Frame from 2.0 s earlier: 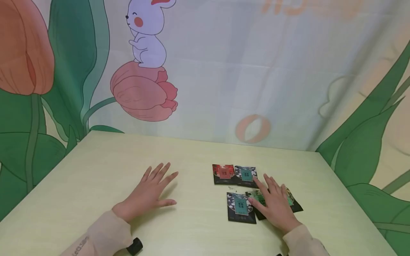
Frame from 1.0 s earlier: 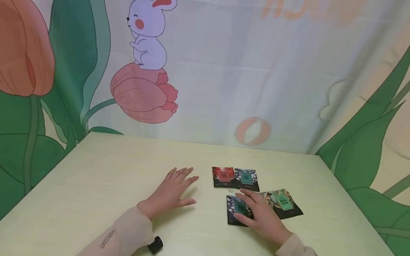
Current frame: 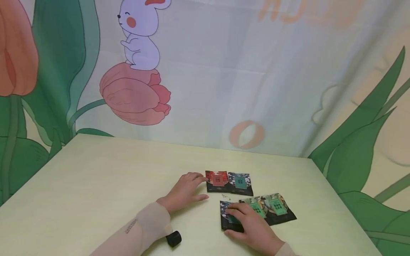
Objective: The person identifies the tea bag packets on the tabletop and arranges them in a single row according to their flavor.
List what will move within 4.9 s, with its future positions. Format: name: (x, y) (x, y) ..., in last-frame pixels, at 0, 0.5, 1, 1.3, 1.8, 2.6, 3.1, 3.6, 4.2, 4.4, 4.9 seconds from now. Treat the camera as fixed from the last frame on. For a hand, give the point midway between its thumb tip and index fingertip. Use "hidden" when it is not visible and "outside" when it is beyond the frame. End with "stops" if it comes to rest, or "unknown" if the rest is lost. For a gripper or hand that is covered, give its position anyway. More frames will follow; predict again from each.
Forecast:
red and black tea packet: (217, 181) (217, 181) (218, 181) (217, 182) (214, 184) (206, 188) (201, 192) (195, 197) (189, 201) (186, 203) (179, 206)
left hand: (208, 183) (214, 183) (214, 184) (212, 184) (210, 186) (202, 189) (196, 194) (190, 199) (185, 203) (182, 205) (175, 208)

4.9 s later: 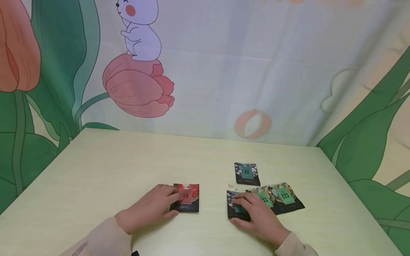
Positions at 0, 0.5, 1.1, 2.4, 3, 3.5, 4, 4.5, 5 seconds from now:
red and black tea packet: (186, 198) (181, 200) (177, 202) stops
teal floral tea packet: (240, 206) (240, 206) (240, 205) (226, 203) (215, 202) (207, 202) stops
left hand: (182, 199) (178, 201) (174, 204) stops

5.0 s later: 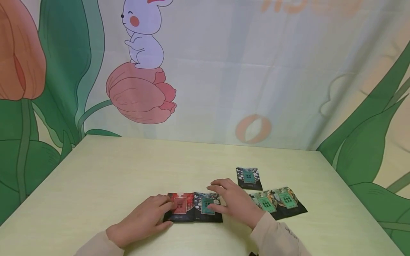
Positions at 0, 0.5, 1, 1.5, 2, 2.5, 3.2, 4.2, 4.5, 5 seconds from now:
teal floral tea packet: (249, 178) (249, 178) (249, 178) (249, 179) (247, 178) (242, 179) (233, 183) (230, 191) (230, 193) (231, 197)
right hand: (208, 191) (225, 180) (237, 178) (242, 178) (241, 178) (236, 178) (229, 182) (226, 190) (226, 193) (227, 196)

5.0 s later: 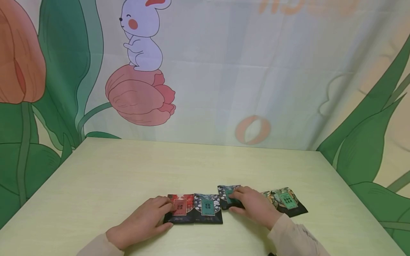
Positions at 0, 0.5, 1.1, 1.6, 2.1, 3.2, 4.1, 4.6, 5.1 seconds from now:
teal floral tea packet: (231, 198) (233, 201) (234, 206) stops
right hand: (227, 197) (228, 200) (229, 205) (229, 208) (231, 206) (257, 203) stops

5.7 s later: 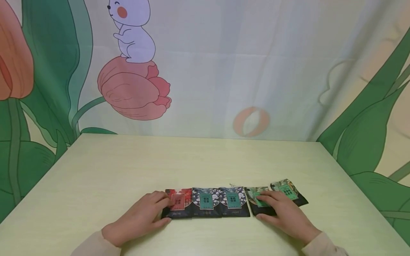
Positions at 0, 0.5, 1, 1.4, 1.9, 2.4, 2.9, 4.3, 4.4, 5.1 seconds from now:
right hand: (252, 199) (250, 199) (250, 199) (252, 198) (261, 192) (270, 188) (273, 186) (272, 190) stops

